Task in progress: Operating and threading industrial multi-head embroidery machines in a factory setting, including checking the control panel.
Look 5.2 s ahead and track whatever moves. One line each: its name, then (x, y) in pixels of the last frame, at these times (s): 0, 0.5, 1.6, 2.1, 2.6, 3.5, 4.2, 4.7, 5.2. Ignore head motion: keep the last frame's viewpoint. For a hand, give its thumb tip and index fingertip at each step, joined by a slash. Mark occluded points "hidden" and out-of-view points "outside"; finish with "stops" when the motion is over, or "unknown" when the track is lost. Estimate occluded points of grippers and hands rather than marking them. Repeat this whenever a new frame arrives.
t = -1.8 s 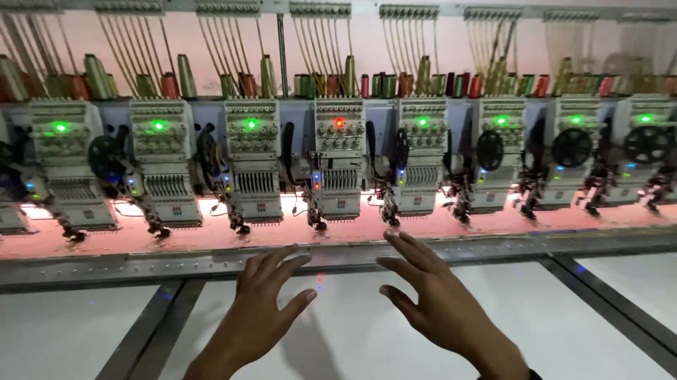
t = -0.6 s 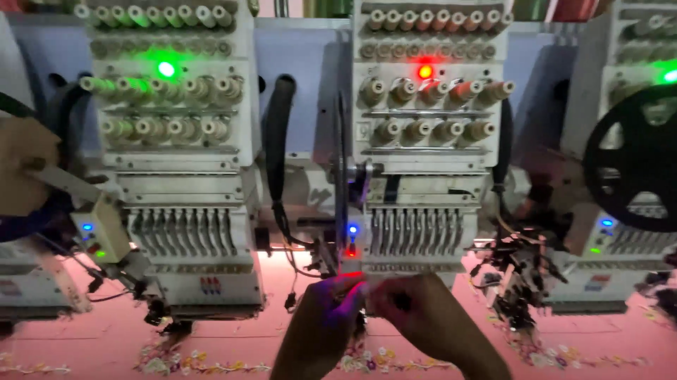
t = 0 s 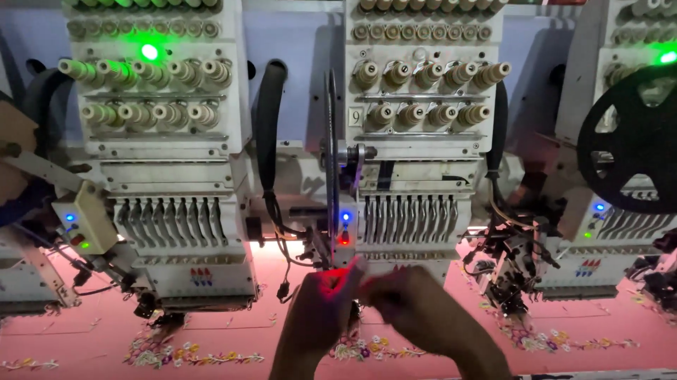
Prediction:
thin white embroidery thread: (360, 281) (356, 290) (370, 265) (369, 266) (368, 268) (375, 268) (372, 271) (374, 262) (369, 266)
left hand: (365, 260)/(349, 315) (360, 288)/(357, 323) (361, 269)/(360, 277) (362, 267)/(362, 277) (361, 269)/(361, 275) (362, 270)/(366, 274) (366, 274)/(361, 279) (364, 268)/(362, 272) (360, 266)/(364, 273)
right hand: (383, 307)/(362, 314) (365, 293)/(350, 300) (381, 266)/(375, 257) (375, 267)/(374, 262) (374, 272)/(374, 272) (382, 273)/(380, 271) (381, 275)/(377, 277) (382, 266)/(379, 261) (376, 270)/(372, 265)

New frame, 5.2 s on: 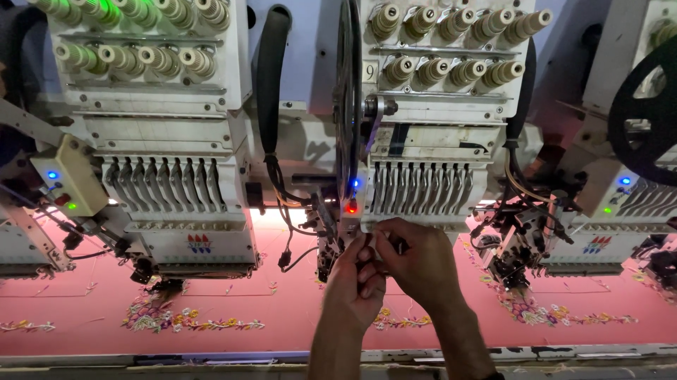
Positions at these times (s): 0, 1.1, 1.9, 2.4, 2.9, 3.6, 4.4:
thin white embroidery thread: (371, 233) (356, 268) (360, 267) (360, 267) (358, 269) (353, 285) (361, 283)
left hand: (361, 234)/(365, 240) (355, 275)/(360, 280) (358, 275)/(360, 278) (359, 275)/(362, 278) (360, 275)/(357, 277) (349, 292)/(356, 306) (355, 284)/(357, 282)
right hand: (379, 237)/(374, 232) (379, 257)/(371, 263) (376, 256)/(370, 257) (374, 257)/(371, 262) (374, 262)/(365, 267) (371, 295)/(354, 286) (368, 293)/(367, 290)

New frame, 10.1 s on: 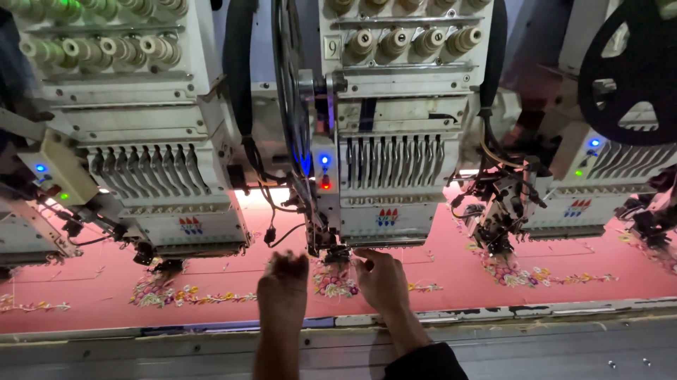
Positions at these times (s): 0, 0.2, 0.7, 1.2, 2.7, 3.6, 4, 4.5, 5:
thin white embroidery thread: (350, 254) (349, 255) (345, 261) (353, 257) (352, 257) (333, 262) (337, 277) hidden hidden
left hand: (287, 271)/(296, 250) (330, 266)/(333, 272) (328, 263)/(341, 272) (330, 265)/(346, 269) (349, 274)/(365, 281) (335, 267)/(338, 274) (330, 273)/(320, 281) (281, 307)/(234, 267) unknown
right hand: (356, 261)/(353, 250) (359, 262)/(353, 251) (362, 263)/(351, 258) (365, 261)/(355, 253) (361, 251)/(351, 246) (341, 285)/(331, 260) (339, 301)/(341, 307) (314, 305)/(315, 225) unknown

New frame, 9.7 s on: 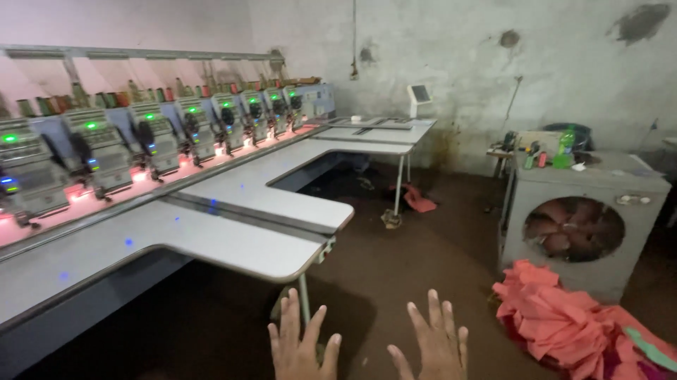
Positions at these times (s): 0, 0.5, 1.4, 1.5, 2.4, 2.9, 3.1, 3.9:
left hand: (339, 337)/(322, 306) (414, 176)/(407, 165) (447, 125)/(441, 119) (447, 123)/(442, 117) (452, 104)/(449, 100) (448, 99)/(444, 96) (446, 97)/(443, 94) (441, 93)/(439, 90)
right hand: (389, 348)/(410, 304) (444, 181)/(450, 164) (465, 122)/(467, 114) (463, 120)/(465, 113) (459, 106)/(460, 101) (453, 101)/(453, 97) (451, 97)/(451, 94) (444, 92)/(444, 89)

